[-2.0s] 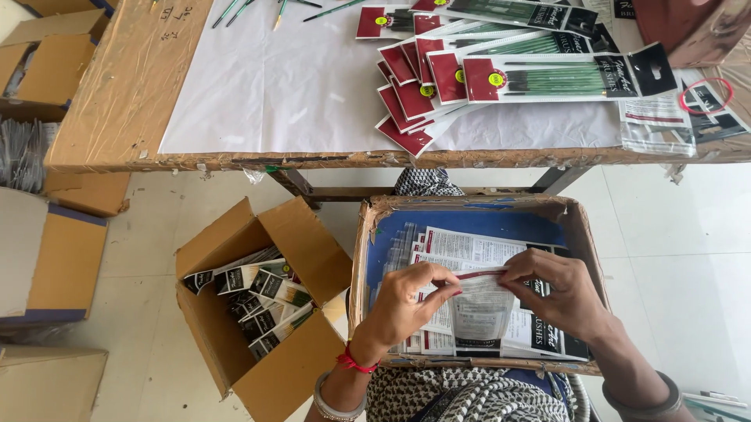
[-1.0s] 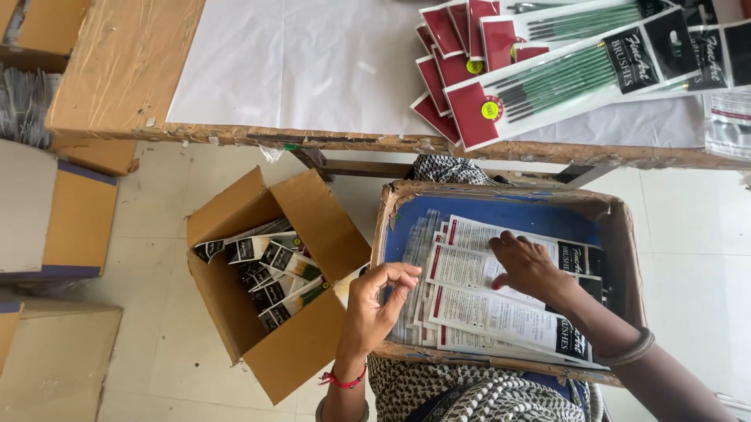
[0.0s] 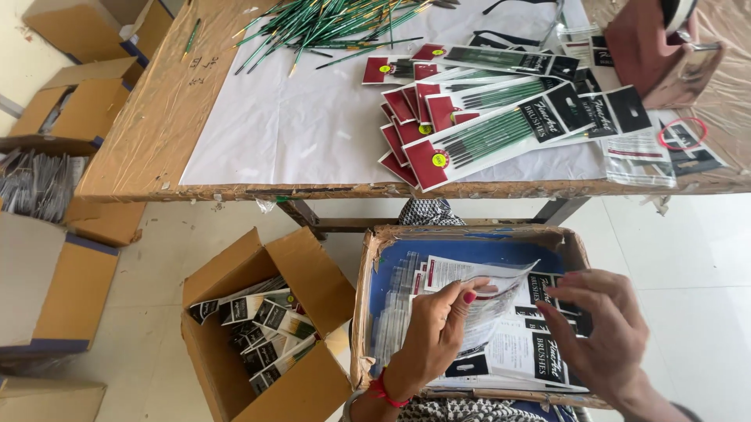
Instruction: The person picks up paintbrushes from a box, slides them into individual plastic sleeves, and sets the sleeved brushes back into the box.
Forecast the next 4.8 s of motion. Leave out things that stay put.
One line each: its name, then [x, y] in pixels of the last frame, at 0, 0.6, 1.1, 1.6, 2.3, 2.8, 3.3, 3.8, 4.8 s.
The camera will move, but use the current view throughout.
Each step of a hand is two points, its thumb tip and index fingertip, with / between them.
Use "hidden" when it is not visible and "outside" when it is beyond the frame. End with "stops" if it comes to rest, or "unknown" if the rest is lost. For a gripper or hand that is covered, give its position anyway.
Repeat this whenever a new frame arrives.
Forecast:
brush packet with red and black ends: [481, 316] [517, 323] [515, 328] [495, 347] [473, 335] [535, 145] [512, 132] stops
brush packet with red and black ends: hidden hidden hidden hidden hidden [487, 341] [482, 337] [486, 325] [489, 335]
left hand: [471, 291]/[485, 285] [503, 333]/[521, 311] [494, 324]/[506, 312] [457, 332]/[466, 328] [449, 325]/[444, 310] [402, 328]/[408, 332] [387, 319]/[394, 319] [467, 308]/[474, 300] [473, 324]/[486, 305]
right hand: [538, 303]/[561, 274] [564, 310]/[555, 293] [542, 330]/[535, 321] [532, 324]/[528, 323] [533, 306]/[535, 283] [526, 204]/[532, 156] [488, 367]/[487, 343] [488, 350]/[493, 317] [629, 287]/[613, 268]

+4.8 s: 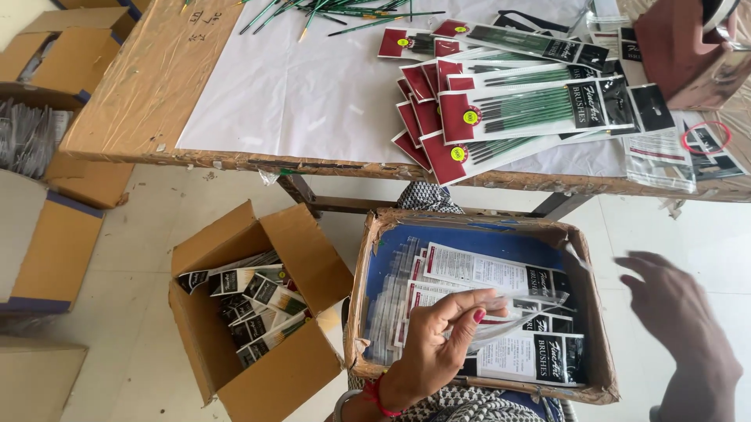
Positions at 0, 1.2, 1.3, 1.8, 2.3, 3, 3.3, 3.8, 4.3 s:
brush packet with red and black ends: [499, 322] [481, 318] [483, 317] [588, 193] [536, 112] stops
brush packet with red and black ends: hidden hidden hidden [493, 343] [493, 357] [496, 313] [515, 335] [540, 330] [522, 325]
left hand: [479, 311]/[493, 292] [460, 308]/[460, 295] [456, 303]/[457, 292] [405, 296]/[410, 301] [386, 298]/[389, 302] [474, 288]/[488, 290] [504, 303]/[516, 280] [505, 328]/[524, 306] [491, 320]/[490, 312]
right hand: [632, 283]/[618, 264] [511, 312]/[520, 301] [518, 299]/[528, 284] [611, 226]/[602, 201] [491, 366]/[491, 330] [530, 314]/[549, 285] [520, 318]/[508, 290] [676, 281]/[671, 272] [549, 320]/[547, 317]

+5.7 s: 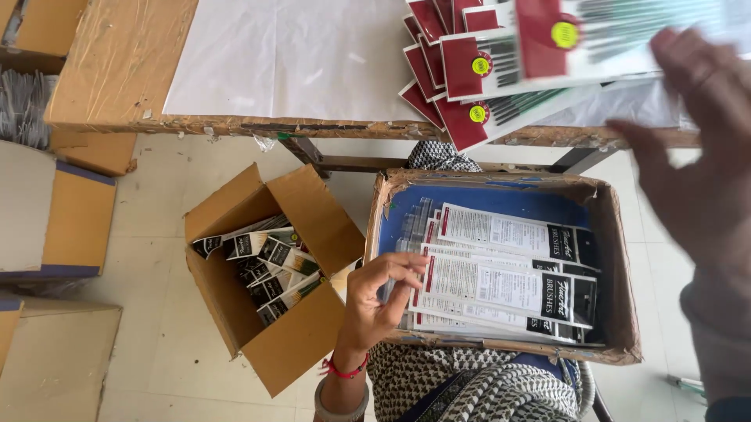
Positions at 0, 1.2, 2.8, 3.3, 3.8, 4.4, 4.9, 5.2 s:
brush packet with red and black ends: [507, 287] [504, 266] hidden [576, 249] [652, 301] outside stops
brush packet with red and black ends: [516, 236] [516, 236] [516, 236] [516, 236] [516, 236] [495, 218] [488, 232] [496, 271]
left hand: [408, 277]/[412, 282] [492, 242]/[498, 237] unknown

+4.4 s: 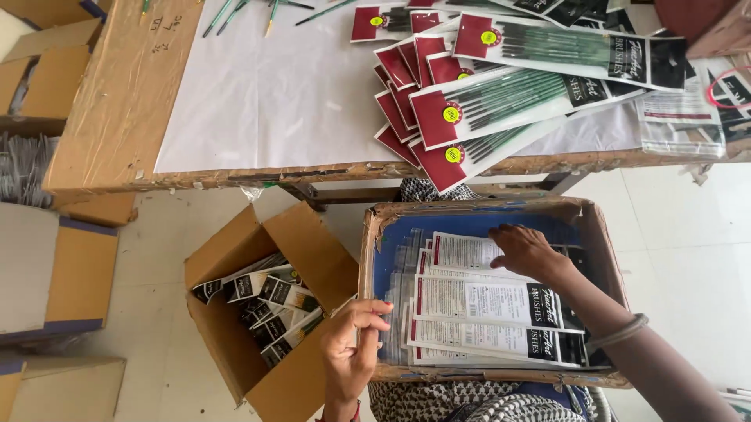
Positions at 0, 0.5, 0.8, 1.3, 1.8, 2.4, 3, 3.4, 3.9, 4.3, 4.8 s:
brush packet with red and black ends: [493, 254] [490, 271] [499, 314] [496, 343] [508, 348] [501, 339] [505, 342] [493, 328] [677, 271] [541, 27] [541, 27]
left hand: [373, 317]/[381, 324] [362, 314]/[368, 314] [463, 326]/[456, 283] [486, 314]/[484, 275] [502, 341]/[456, 268] [475, 315]/[445, 256] [460, 329]/[475, 328] [470, 317]/[470, 308] [408, 312]/[412, 318] [401, 303]/[410, 297] [398, 281]/[388, 257]
right hand: [491, 266]/[494, 241] [497, 276]/[496, 260] [495, 330]/[489, 309] [511, 324]/[497, 298] [509, 321]/[504, 303] [536, 315]/[530, 302] [554, 318]/[547, 321] [529, 306]/[535, 298] [638, 275]/[626, 252] [491, 319]/[482, 284] [521, 328]/[511, 280]

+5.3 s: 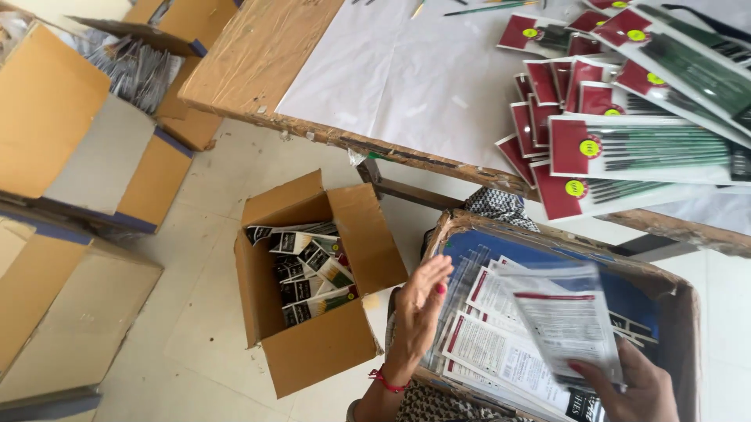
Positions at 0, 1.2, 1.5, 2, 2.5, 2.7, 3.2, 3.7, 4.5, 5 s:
brush packet with red and black ends: [569, 328] [619, 394] [591, 375] [557, 394] [539, 376] [540, 372] outside [726, 139] stops
brush packet with red and black ends: hidden hidden hidden hidden hidden hidden [565, 336] [548, 316] [579, 337] [583, 404]
left hand: [448, 285]/[445, 260] [590, 379]/[616, 360] [573, 354]/[596, 341] [533, 361]/[548, 360] [529, 356]/[530, 344] [519, 350]/[522, 334] [464, 308]/[470, 308] [466, 304]/[472, 305] [502, 335]/[506, 301] [580, 349]/[590, 343]
right hand: [570, 367]/[577, 342] outside [648, 374]/[642, 347] [626, 375]/[619, 378] [581, 374]/[593, 365] [571, 373]/[578, 347] [742, 261]/outside [541, 338]/[542, 287] [552, 362]/[564, 333] [643, 379]/[692, 357]

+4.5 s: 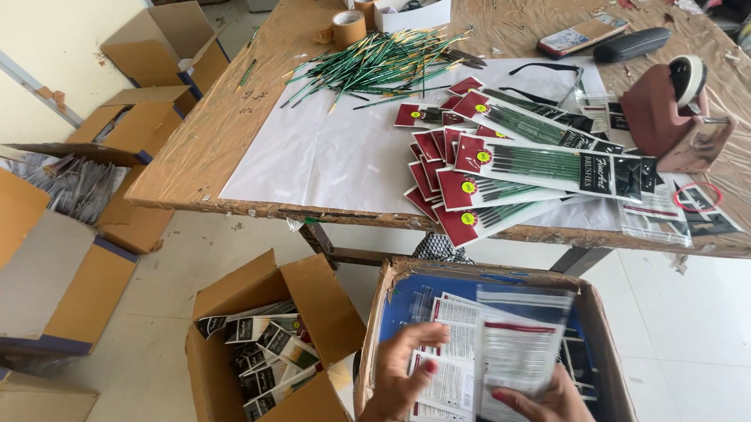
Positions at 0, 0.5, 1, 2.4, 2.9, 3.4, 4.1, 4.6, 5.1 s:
brush packet with red and black ends: [519, 358] [515, 403] [519, 414] [506, 410] [493, 402] [516, 291] [541, 168] stops
brush packet with red and black ends: hidden hidden hidden hidden hidden [499, 403] [469, 421] [499, 384] [513, 389]
left hand: [443, 361]/[441, 331] [503, 356]/[511, 350] [509, 380]/[522, 370] [460, 389]/[475, 385] [463, 381]/[460, 368] [408, 361]/[413, 363] [397, 340]/[402, 339] [485, 353]/[493, 354] [502, 369]/[514, 355]
right hand: [505, 389]/[508, 359] [556, 371]/[579, 340] [522, 370]/[514, 344] [554, 394]/[545, 398] [528, 397]/[525, 374] unknown

